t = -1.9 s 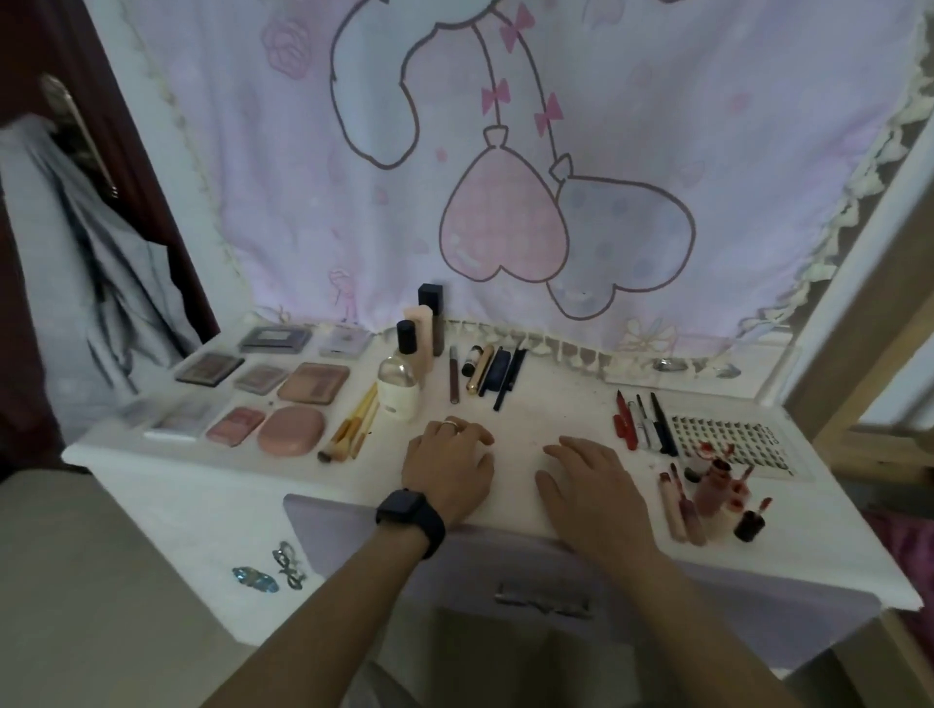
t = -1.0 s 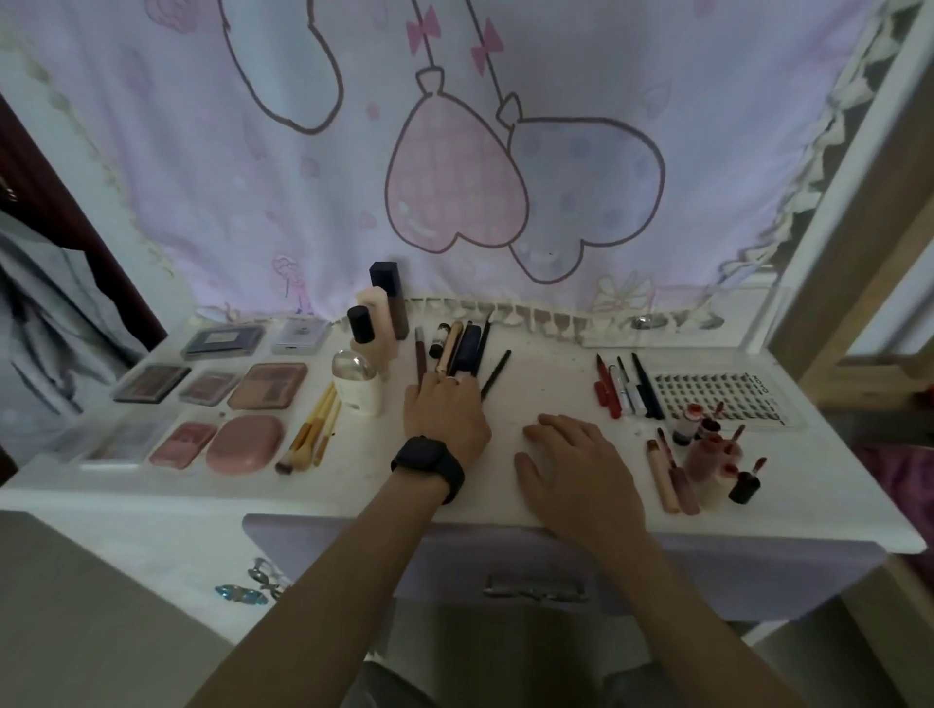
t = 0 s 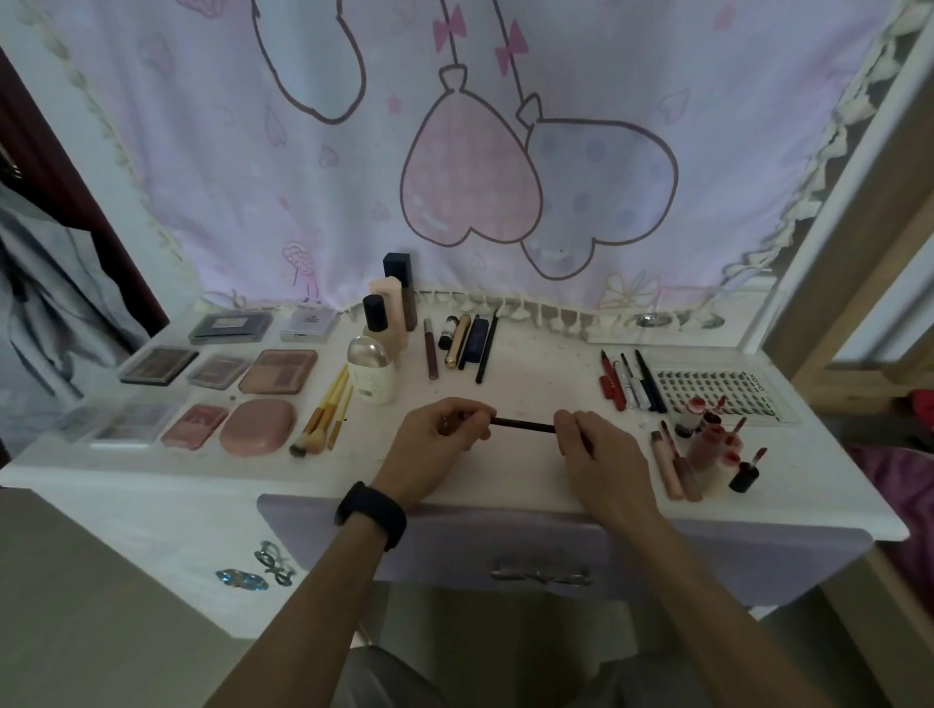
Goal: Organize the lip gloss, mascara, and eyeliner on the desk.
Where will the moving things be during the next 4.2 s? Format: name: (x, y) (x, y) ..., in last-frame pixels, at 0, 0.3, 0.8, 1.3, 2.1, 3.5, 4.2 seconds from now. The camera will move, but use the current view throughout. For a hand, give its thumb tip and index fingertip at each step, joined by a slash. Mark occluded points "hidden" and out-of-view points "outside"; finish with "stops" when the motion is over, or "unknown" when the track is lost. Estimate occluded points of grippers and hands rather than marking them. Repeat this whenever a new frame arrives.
slim black eyeliner pencil: (518, 423) (512, 430) (499, 426) (516, 369) (577, 400) (593, 380) (597, 379)
short black eyeliner cap: hidden hidden (575, 418) (613, 398) (599, 407) (835, 428) (841, 426)
left hand: (483, 412)/(493, 411) (474, 413)/(485, 416) (452, 406)/(464, 414) (485, 406)/(498, 399) (567, 448)/(569, 447) (605, 376)/(592, 386) (599, 374)/(598, 378)
right hand: (561, 413)/(569, 455) (556, 421)/(566, 461) (600, 414)/(590, 443) (611, 416)/(608, 416) (582, 418)/(579, 411) (828, 438)/(808, 444) (832, 434)/(816, 428)

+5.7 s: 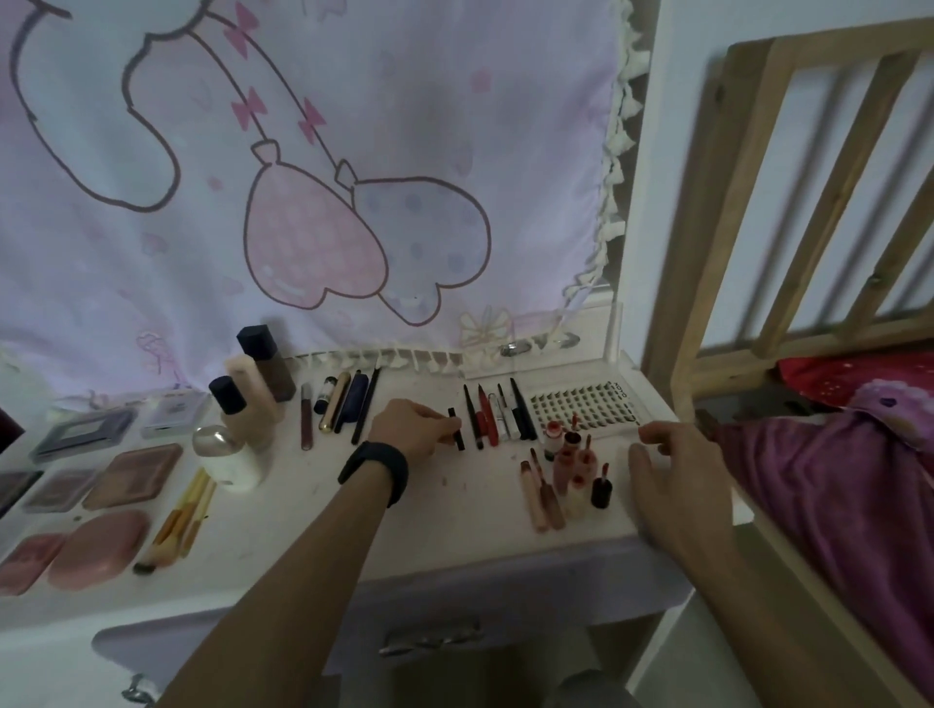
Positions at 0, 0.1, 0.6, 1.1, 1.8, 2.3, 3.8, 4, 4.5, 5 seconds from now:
long black makeup pencil: (366, 406) (366, 406) (366, 406) (366, 406) (362, 401) (367, 434) (377, 545) (366, 543) (336, 560) (227, 464)
left hand: (459, 415)/(453, 424) (469, 415)/(457, 425) (467, 422)/(460, 429) (411, 437)/(411, 429) (365, 458)/(357, 453) (342, 462)/(334, 470) (334, 573)/(353, 564) (325, 565)/(344, 595) (303, 574)/(324, 549) (178, 489)/(193, 486)
right hand: (639, 449)/(640, 436) (637, 462)/(639, 450) (634, 467)/(636, 459) (642, 438)/(622, 421) (414, 511)/(423, 483) (417, 511)/(427, 487) (404, 499)/(425, 563) (405, 481)/(426, 545) (345, 553)/(407, 598) (480, 475)/(538, 527)

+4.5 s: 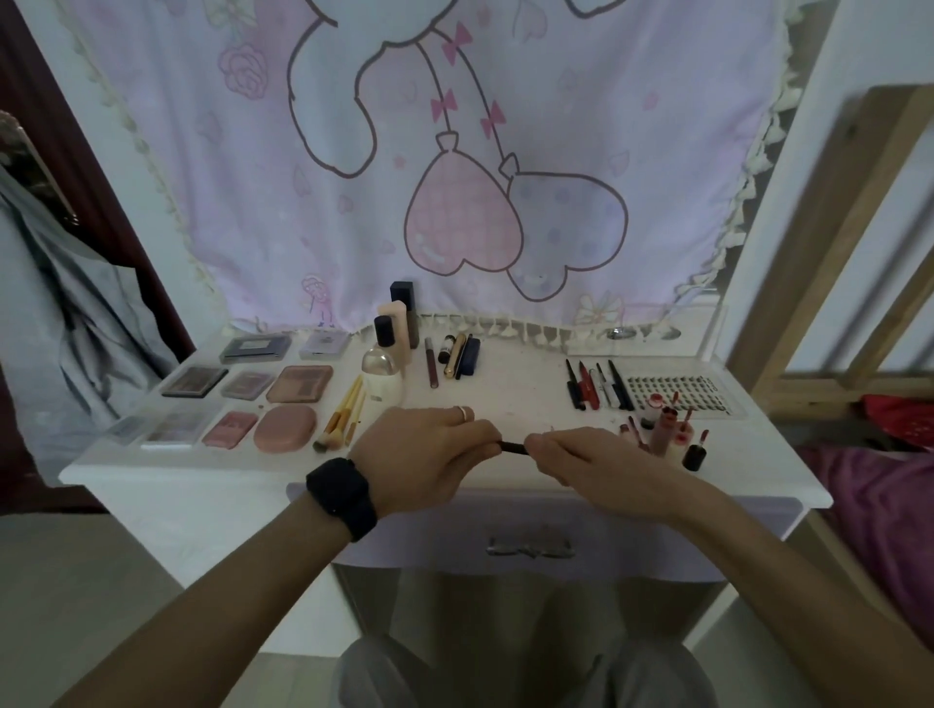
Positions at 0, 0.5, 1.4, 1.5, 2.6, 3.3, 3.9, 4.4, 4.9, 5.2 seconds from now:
long black makeup pencil: (505, 447) (423, 369) (548, 383) (557, 383) stops
clear plastic pencil cap: hidden hidden hidden hidden hidden hidden hidden (656, 421) (554, 398) (547, 394)
left hand: (495, 442)/(496, 438) (404, 374)/(400, 379) (555, 377)/(553, 383) (560, 372)/(557, 385) (570, 369)/(554, 374) (566, 378)/(557, 385) (566, 376)/(562, 381) (643, 421)/(649, 416) (543, 374)/(547, 389) (546, 378)/(546, 393)
right hand: (525, 435)/(563, 477) (648, 387)/(675, 441) (778, 394)/(760, 384) (764, 410)/(749, 402) (747, 424)/(736, 412) (747, 426)/(738, 415) (769, 425)/(753, 402) (666, 446)/(659, 437) (699, 416)/(695, 411) (738, 438)/(732, 423)

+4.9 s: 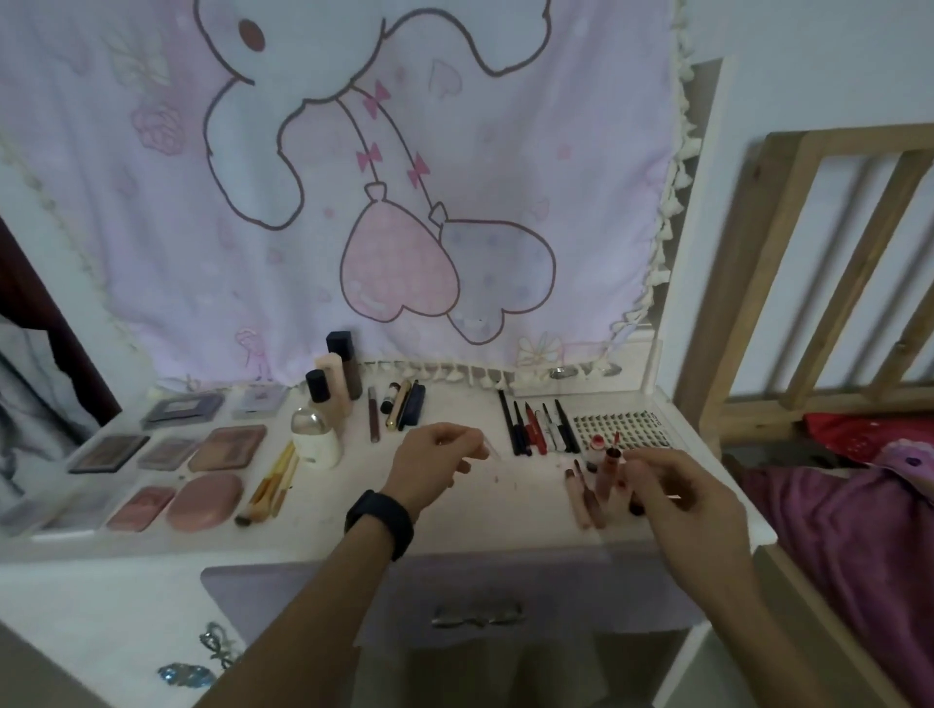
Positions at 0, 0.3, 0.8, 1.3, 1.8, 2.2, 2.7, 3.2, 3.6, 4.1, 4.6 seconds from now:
navy cosmetic bottle with white nozzle: (414, 401) (414, 401) (414, 401) (414, 401) (414, 401) (414, 401) (432, 416) (459, 462) (474, 481) (481, 490) (493, 475)
navy bottle cap: hidden hidden hidden hidden hidden hidden hidden (424, 474) (437, 481) (438, 487) (423, 469)
left hand: (477, 427)/(483, 441) (488, 425)/(489, 441) (506, 430)/(503, 433) (498, 428)/(501, 434) (420, 454)/(425, 445) (423, 446)/(425, 424) (434, 427)/(424, 423) (439, 472)/(445, 449) (450, 479)/(453, 457) (448, 487)/(454, 468) (431, 476)/(433, 452)
right hand: (631, 464)/(626, 460) (681, 477)/(675, 460) (671, 488)/(665, 476) (670, 486)/(663, 479) (575, 476)/(562, 455) (473, 500)/(470, 485) (473, 500)/(471, 484) (472, 483)/(488, 463) (487, 475)/(486, 476) (477, 486)/(475, 488) (491, 479)/(490, 468)

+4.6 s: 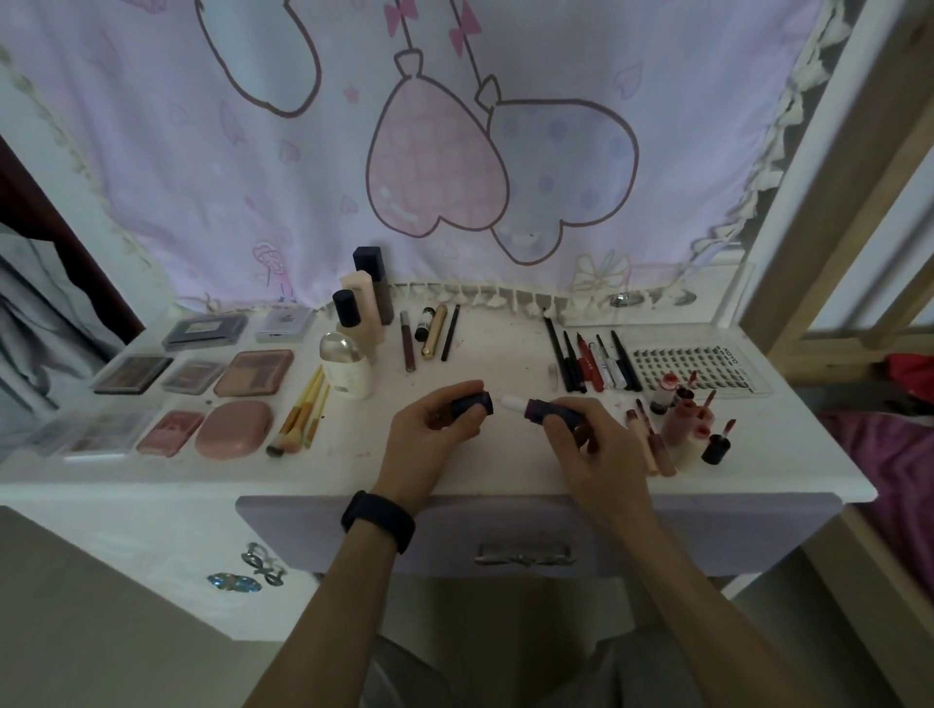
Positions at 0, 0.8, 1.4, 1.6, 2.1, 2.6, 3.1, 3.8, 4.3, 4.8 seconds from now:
navy cosmetic bottle with white nozzle: (549, 413) (735, 381) (811, 395) (774, 392) (749, 395) (744, 391) stops
navy bottle cap: (471, 404) (481, 399) (724, 337) (732, 363) (717, 390) stops
left hand: (479, 411)/(480, 385) (480, 393)/(488, 376) (735, 326)/(734, 302) (738, 354)/(744, 338) (723, 391)/(725, 376) (719, 396)/(714, 387) (720, 399)/(709, 389) (647, 321)/(645, 323) (469, 412)/(469, 404) (476, 366)/(465, 345)
right hand: (548, 418)/(547, 405) (738, 380)/(689, 382) (796, 406)/(815, 395) (761, 401)/(777, 389) (747, 402)/(744, 381) (742, 398)/(739, 386) (739, 401)/(736, 386) (773, 412)/(769, 389) (534, 432)/(529, 413) (528, 430)/(528, 416)

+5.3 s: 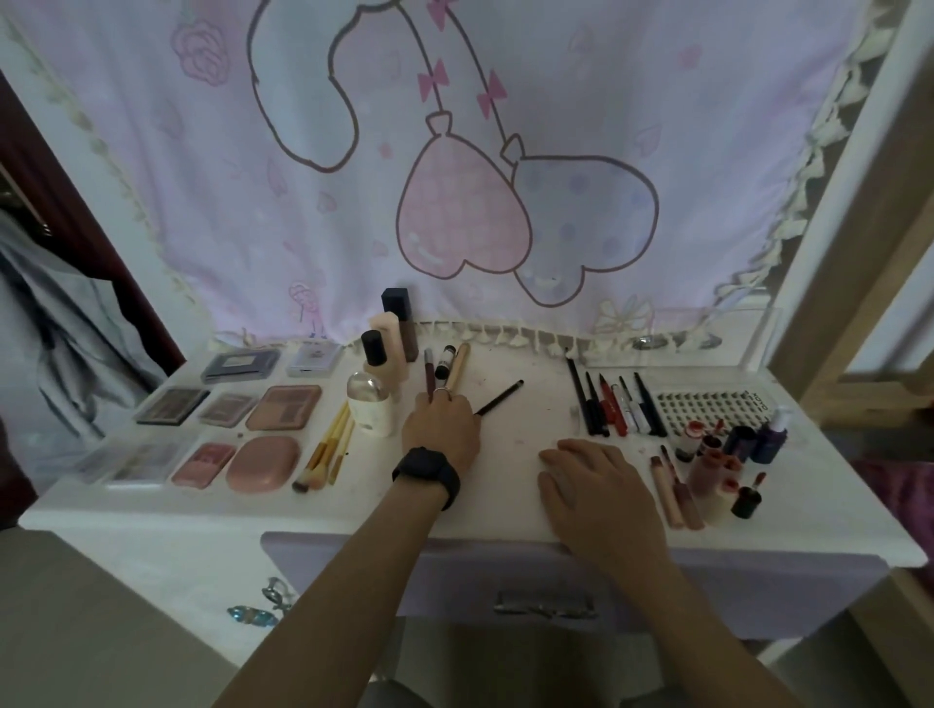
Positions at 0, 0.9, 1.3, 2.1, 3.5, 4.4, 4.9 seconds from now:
thin black eyeliner pen: (498, 400) (539, 455) (527, 488) (605, 466) (536, 402) (566, 403) (565, 404)
small black pen cap: hidden hidden hidden (430, 455) hidden (562, 392) (561, 394)
left hand: (472, 408)/(458, 409) (483, 451)/(491, 448) (466, 491)/(480, 483) (412, 463)/(424, 464) (550, 406)/(541, 418) (583, 399)/(561, 402) (582, 400)/(559, 405)
right hand: (548, 475)/(548, 457) (582, 445)/(587, 492) (564, 471)/(593, 534) (672, 493)/(671, 557) (570, 476)/(569, 459) (560, 482)/(565, 483) (559, 484)/(565, 483)

